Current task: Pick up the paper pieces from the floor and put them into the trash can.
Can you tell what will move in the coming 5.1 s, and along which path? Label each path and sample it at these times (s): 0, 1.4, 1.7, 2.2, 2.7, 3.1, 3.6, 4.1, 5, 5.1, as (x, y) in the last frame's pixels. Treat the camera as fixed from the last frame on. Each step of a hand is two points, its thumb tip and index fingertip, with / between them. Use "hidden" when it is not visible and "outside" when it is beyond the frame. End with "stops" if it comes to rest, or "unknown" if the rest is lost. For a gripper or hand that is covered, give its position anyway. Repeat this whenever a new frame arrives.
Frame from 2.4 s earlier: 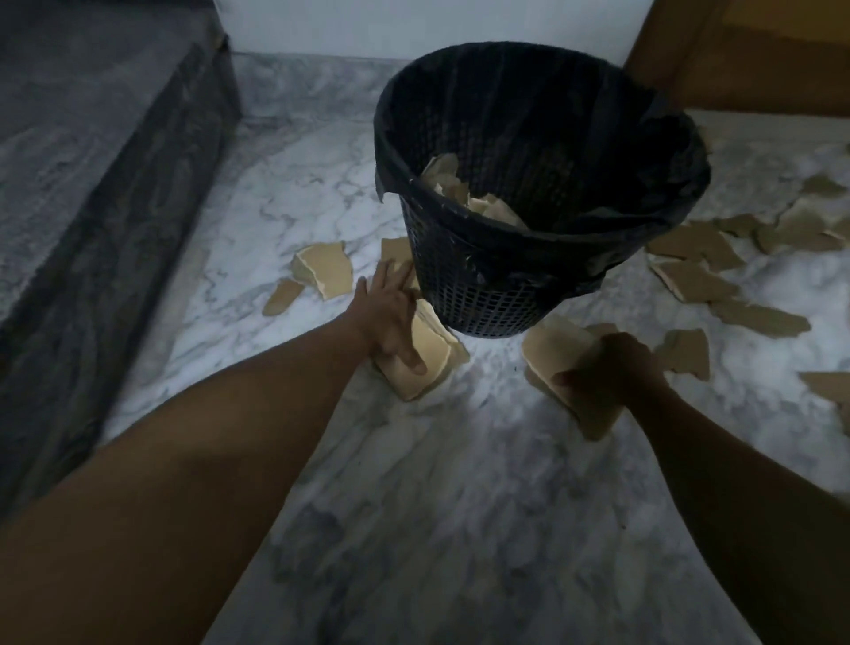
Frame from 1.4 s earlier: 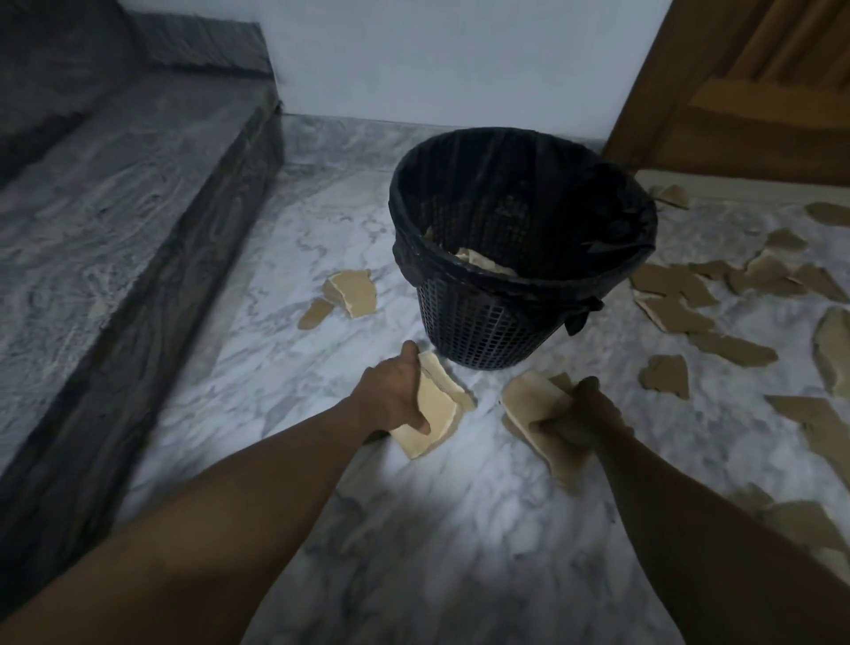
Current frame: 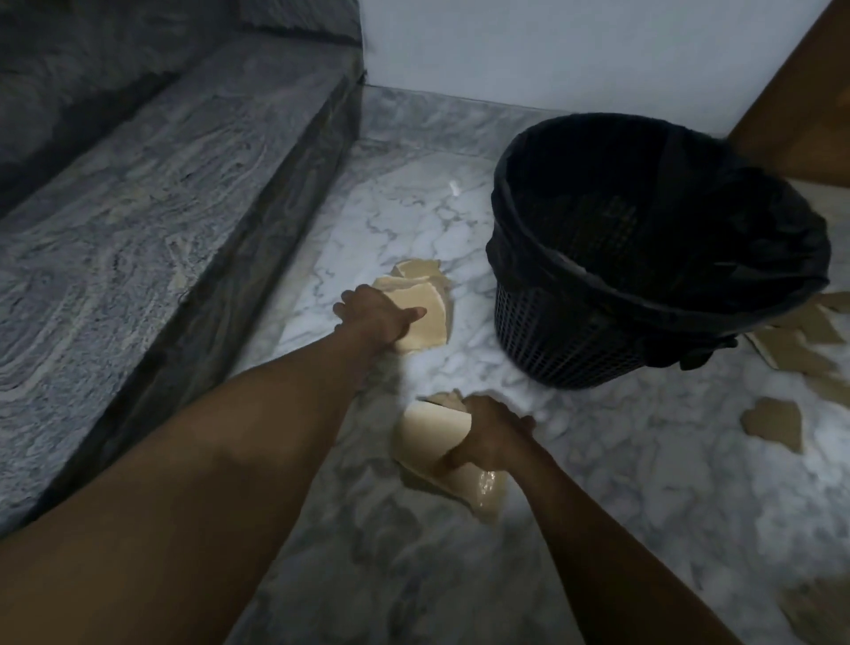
black mesh trash can with liner: (637, 253) (637, 253) (637, 253) (637, 253) (637, 253) (637, 253) (637, 253) (637, 253) (625, 265) (637, 247)
bunch of torn cardboard pieces: (417, 313) (443, 269) (439, 293) (426, 292) (436, 297) (452, 325) (387, 320) outside hidden hidden
bunch of torn cardboard pieces: (445, 452) (447, 439) (445, 441) (391, 388) (408, 405) (422, 420) (427, 415) (636, 42) hidden hidden
left hand: (428, 306)/(367, 299) (456, 255)/(419, 253) (442, 283)/(413, 275) (421, 276)/(381, 279) (455, 292)/(402, 273) (474, 329)/(425, 310) (403, 319)/(354, 317) outside (526, 196)/(534, 205) (551, 154)/(559, 160)
right hand: (434, 464)/(461, 401) (444, 437)/(469, 402) (440, 440)/(466, 401) (386, 395)/(403, 338) (407, 408)/(416, 360) (418, 409)/(443, 376) (420, 427)/(455, 389) (644, 50)/outside (775, 293)/(749, 317) (816, 241)/(788, 251)

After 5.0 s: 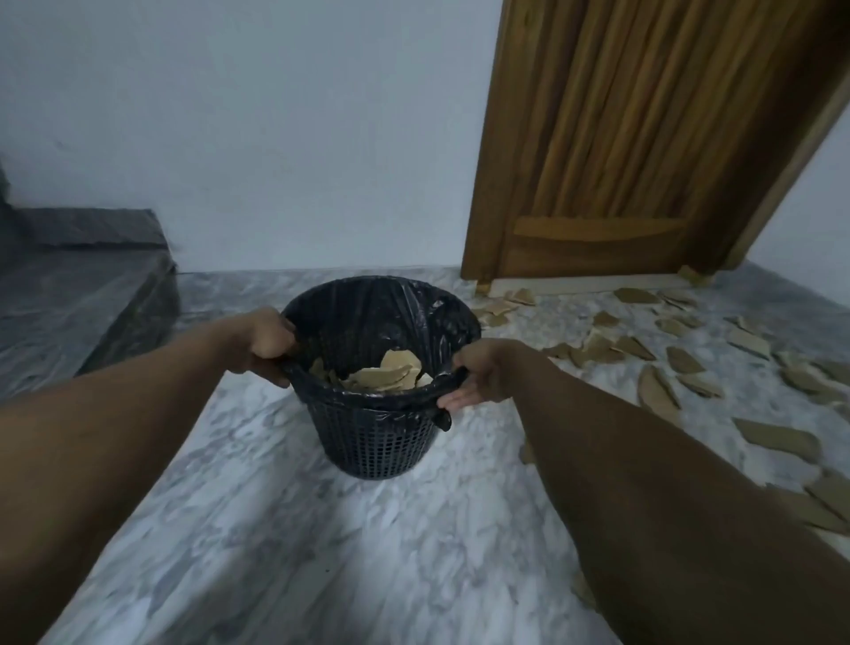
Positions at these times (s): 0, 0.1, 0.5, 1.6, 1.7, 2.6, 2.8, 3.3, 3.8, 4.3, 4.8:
black mesh trash can with liner: (380, 375) (383, 361) (506, 225) (577, 256) (573, 255) (563, 254) stops
stack of brown cardboard scraps: hidden hidden (518, 367) (518, 367) (518, 367) (520, 365) (504, 356) (420, 325) (353, 342) (352, 349) (354, 356)
stack of brown cardboard scraps: hidden hidden (536, 395) (536, 395) (536, 395) (532, 388) (529, 395) (521, 393) (406, 380) (396, 379) (417, 362)
left hand: (289, 351)/(301, 353) (297, 323)/(307, 322) (462, 237)/(459, 222) (534, 255)/(542, 249) (536, 248)/(546, 242) (520, 366)/(521, 346) (505, 352)/(502, 336) (426, 321)/(421, 312) (358, 339)/(361, 327) (358, 346)/(358, 327) (364, 349)/(369, 335)
right hand: (454, 371)/(446, 390) (458, 338)/(451, 346) (558, 250)/(543, 260) (589, 274)/(594, 276) (589, 260)/(590, 266) (516, 384)/(552, 377) (508, 388)/(547, 389) (504, 370)/(534, 376) (394, 352)/(418, 364) (391, 355)/(400, 366) (406, 343)/(425, 349)

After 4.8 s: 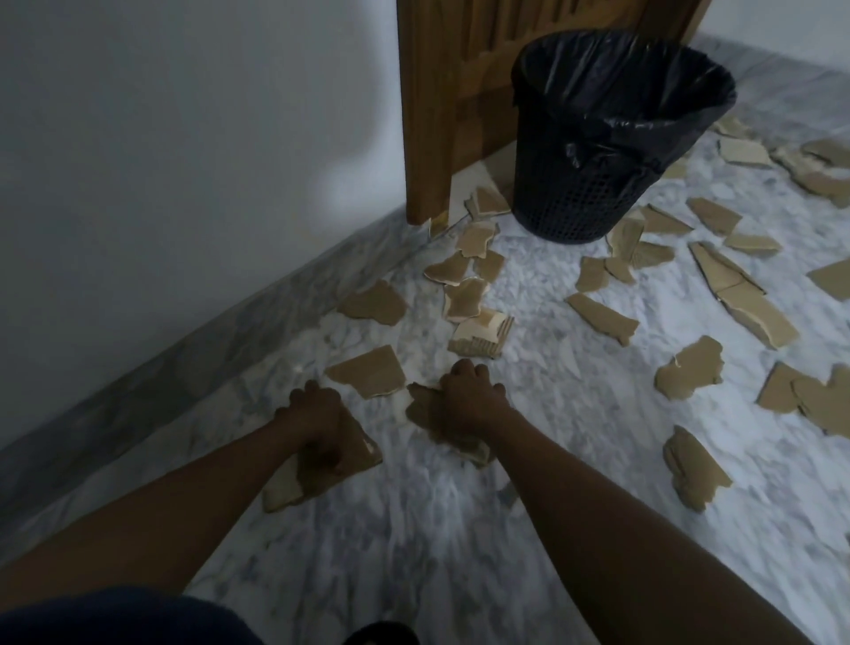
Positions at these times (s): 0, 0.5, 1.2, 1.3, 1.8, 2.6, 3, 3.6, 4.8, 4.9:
stack of brown cardboard scraps: (329, 456) (326, 457) (382, 374) (384, 366) (384, 332) (391, 338) (420, 334) (446, 324) (444, 333) (443, 332)
stack of brown cardboard scraps: (445, 419) (453, 424) (470, 354) (475, 364) (472, 354) (475, 376) (533, 323) (578, 335) (522, 344) (520, 343)
left hand: (346, 445)/(329, 403) (344, 443)/(331, 401) (395, 368)/(371, 316) (401, 364)/(385, 318) (401, 330)/(380, 275) (419, 338)/(391, 302) (432, 331)/(434, 310) (466, 332)/(459, 284) (463, 322)/(437, 284) (462, 320)/(433, 288)
right hand: (421, 411)/(443, 390) (441, 418)/(452, 394) (463, 349)/(475, 328) (478, 364)/(482, 341) (468, 332)/(467, 296) (463, 385)/(483, 336) (519, 323)/(550, 305) (551, 339)/(583, 311) (526, 361)/(508, 298) (525, 362)/(509, 304)

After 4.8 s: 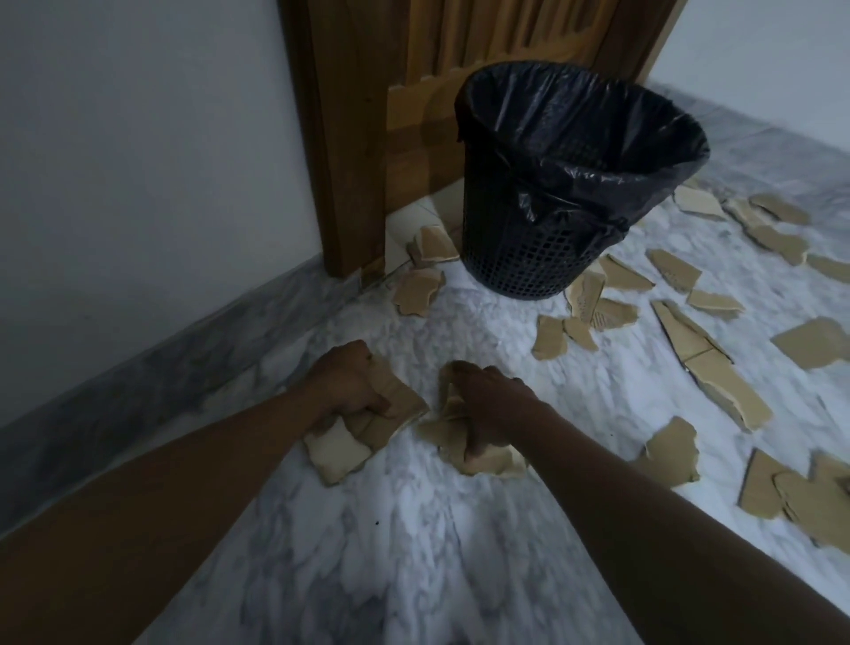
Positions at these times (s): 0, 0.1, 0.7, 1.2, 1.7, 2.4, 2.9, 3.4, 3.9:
stack of brown cardboard scraps: (368, 423) (366, 422) (398, 340) (424, 322) (437, 296) (431, 323) (425, 358) (430, 361) (436, 320)
stack of brown cardboard scraps: (467, 436) (464, 435) (524, 419) (522, 417) (521, 416) (512, 409) (511, 404) (505, 399) (524, 354)
left hand: (395, 404)/(366, 350) (393, 402)/(361, 355) (419, 328)/(396, 301) (441, 307)/(407, 271) (453, 300)/(447, 244) (453, 325)/(439, 275) (454, 348)/(435, 286) (454, 353)/(436, 294) (463, 290)/(441, 271)
right hand: (472, 460)/(452, 372) (471, 461)/(453, 379) (500, 415)/(513, 385) (496, 404)/(505, 382) (492, 420)/(505, 386) (492, 419)/(512, 363) (494, 418)/(510, 364) (498, 416)/(506, 351) (515, 347)/(547, 328)

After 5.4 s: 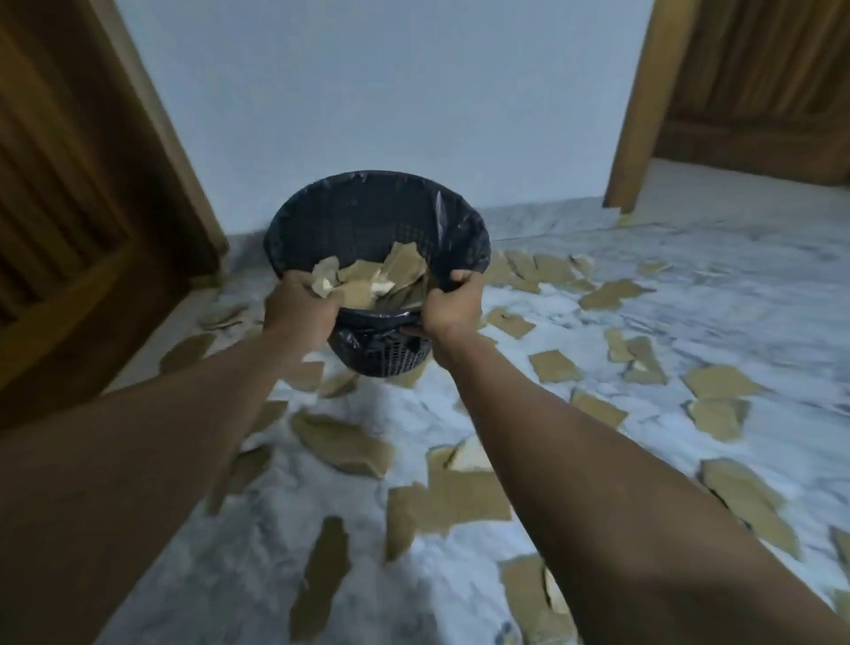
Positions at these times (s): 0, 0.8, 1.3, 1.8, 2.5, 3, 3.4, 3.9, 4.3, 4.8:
black mesh trash can with liner: (379, 270) outside outside outside stops
bunch of brown and white cardboard scraps: hidden (740, 503) (740, 503) (740, 503) (726, 512) (700, 485) (608, 544) (623, 541) (617, 527) (550, 610)
bunch of large brown cardboard scraps: hidden outside outside outside outside outside (730, 593) (730, 604) (730, 573) (653, 644)
left hand: (341, 290)/(324, 287) (819, 416)/outside outside (766, 514)/(762, 467) (757, 517)/(751, 480) (728, 452)/(721, 450) (628, 509)/(618, 505) (640, 518)/(626, 514) (638, 493)/(621, 486) (558, 588)/(555, 588)
right hand: (442, 293)/(450, 278) outside outside outside (797, 566)/(846, 552) (811, 578)/outside (707, 556)/(744, 524) (718, 585)/(746, 572) (707, 548)/(757, 555) (644, 629)/(674, 613)

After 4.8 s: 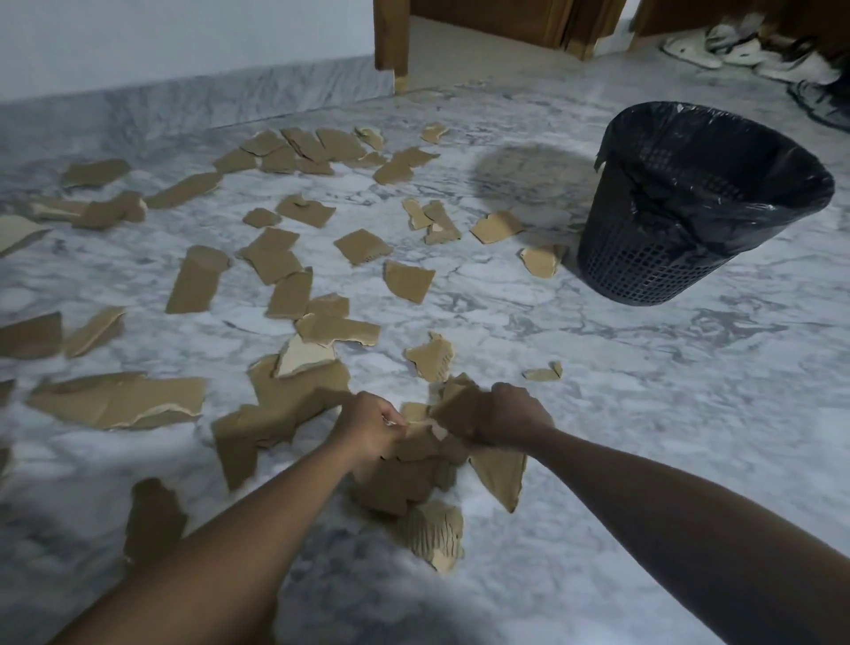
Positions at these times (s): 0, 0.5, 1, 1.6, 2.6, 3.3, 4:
bunch of brown and white cardboard scraps: (405, 452) (397, 470) (328, 473) (345, 490) (316, 352) (511, 216) (724, 185)
bunch of large brown cardboard scraps: (481, 436) (468, 436) (457, 427) (447, 435) (403, 505) (621, 229) hidden
left hand: (407, 432)/(404, 433) (404, 438)/(400, 434) (335, 448)/(323, 440) (359, 465)/(339, 440) (304, 335)/(301, 336) (492, 199)/(481, 202) (718, 106)/(701, 125)
right hand: (474, 430)/(492, 408) (455, 427)/(479, 415) (455, 424)/(472, 390) (428, 422)/(465, 419) (387, 503)/(407, 473) (611, 222)/(623, 234) (782, 145)/(773, 165)

